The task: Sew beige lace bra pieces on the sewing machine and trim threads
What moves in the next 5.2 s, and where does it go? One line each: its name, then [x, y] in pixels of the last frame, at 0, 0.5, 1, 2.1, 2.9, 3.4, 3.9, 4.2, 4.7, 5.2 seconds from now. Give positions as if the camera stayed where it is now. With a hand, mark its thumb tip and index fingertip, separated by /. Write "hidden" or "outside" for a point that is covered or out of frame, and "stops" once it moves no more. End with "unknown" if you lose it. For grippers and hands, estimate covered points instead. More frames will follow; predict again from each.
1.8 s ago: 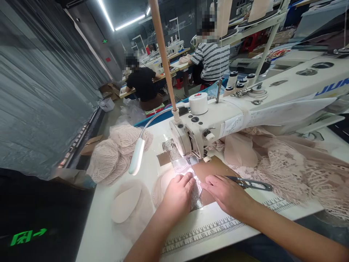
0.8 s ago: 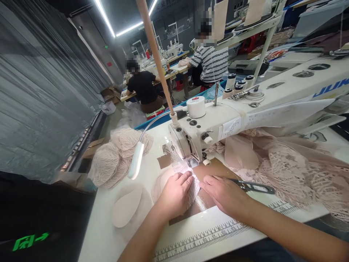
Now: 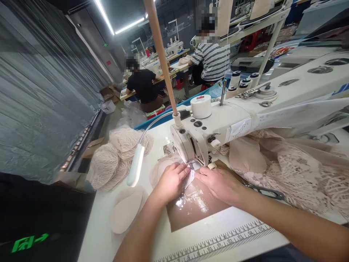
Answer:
beige lace bra cup piece: [169, 168] [169, 167] [167, 168] [186, 199] [186, 195] [181, 187] [177, 179] [177, 176] [175, 172] [174, 174]
left hand: [184, 178]/[192, 169] [186, 177]/[194, 171] [184, 175]/[192, 167] [187, 193]/[193, 182] [193, 186]/[195, 174] [189, 185]/[196, 172] [189, 182]/[194, 172] [189, 180]/[193, 169] [191, 186]/[197, 177] [193, 185]/[196, 174]
right hand: [208, 178]/[196, 178] [208, 177]/[196, 176] [206, 175]/[195, 175] [206, 170]/[199, 171] [206, 177]/[195, 175] [206, 176]/[196, 175] [203, 176]/[196, 177] [205, 175]/[194, 174] [205, 177]/[195, 176] [207, 178]/[195, 173]

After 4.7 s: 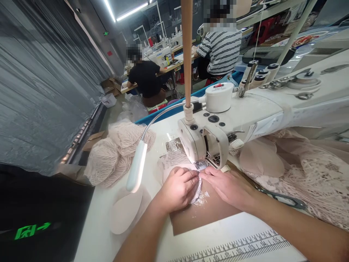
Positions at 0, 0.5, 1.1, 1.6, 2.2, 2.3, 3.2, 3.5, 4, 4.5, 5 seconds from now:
beige lace bra cup piece: [179, 172] [178, 173] [176, 174] [176, 172] [175, 171] [175, 171] [172, 168] [167, 164] [163, 163] [159, 165] [159, 165]
beige lace bra cup piece: [129, 213] [129, 213] [129, 213] [129, 213] [129, 213] [129, 213] [129, 213] [129, 213] [129, 213] [130, 224] [213, 238]
left hand: [197, 187]/[203, 178] [199, 187]/[202, 174] [199, 187]/[201, 177] [199, 190]/[199, 172] [199, 189]/[198, 185] [200, 194]/[198, 185] [195, 182]/[200, 174] [189, 175]/[194, 166] [176, 169]/[179, 160] [126, 198]/[119, 196] [192, 217]/[191, 202]
right hand: [212, 178]/[200, 177] [213, 180]/[200, 173] [212, 181]/[202, 181] [213, 177]/[200, 172] [204, 175]/[203, 178] [203, 175]/[204, 180] [213, 179]/[200, 176] [212, 178]/[199, 175] unknown

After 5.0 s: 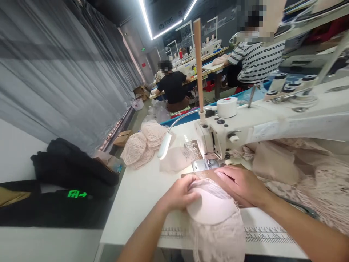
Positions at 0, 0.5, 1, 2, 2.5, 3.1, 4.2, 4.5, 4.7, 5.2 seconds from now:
beige lace bra cup piece: [214, 215] [214, 195] [213, 199] [202, 188] [203, 188] [200, 185] [199, 182] [198, 178] [196, 176] [195, 172]
left hand: [198, 196]/[199, 187] [201, 173]/[206, 171] [211, 187]/[210, 171] [200, 177]/[209, 170] [210, 181]/[213, 175] [205, 179]/[215, 174] [204, 177]/[214, 170] [204, 176]/[211, 168] [205, 174]/[210, 165] [206, 181]/[208, 168]
right hand: [220, 174]/[216, 177] [219, 181]/[225, 191] [218, 177]/[212, 173] [224, 173]/[216, 175] [221, 177]/[216, 180] [224, 173]/[214, 172] stops

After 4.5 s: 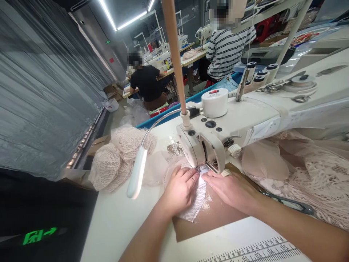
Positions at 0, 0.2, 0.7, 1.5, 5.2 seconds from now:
beige lace bra cup piece: [188, 191] [186, 188] [184, 183] [183, 180] hidden
left hand: [195, 188]/[201, 175] [196, 185]/[199, 172] [198, 193]/[198, 175] [196, 192]/[199, 183] unknown

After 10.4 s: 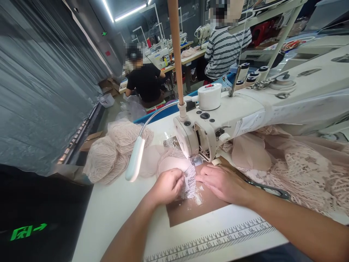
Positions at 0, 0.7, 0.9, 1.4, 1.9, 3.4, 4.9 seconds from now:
beige lace bra cup piece: [178, 175] [177, 172] [177, 172] [178, 173] [178, 172] [178, 172] [175, 166]
left hand: [184, 178]/[181, 186] [193, 183]/[197, 173] [193, 184]/[198, 173] [195, 183]/[196, 170] [194, 183]/[197, 171] [191, 191]/[200, 184] [189, 178]/[196, 170]
right hand: [204, 179]/[196, 182] [209, 180]/[197, 181] [209, 180]/[197, 180] [207, 177]/[198, 178] [209, 178]/[198, 179] [210, 182]/[205, 186] [209, 176]/[200, 176]

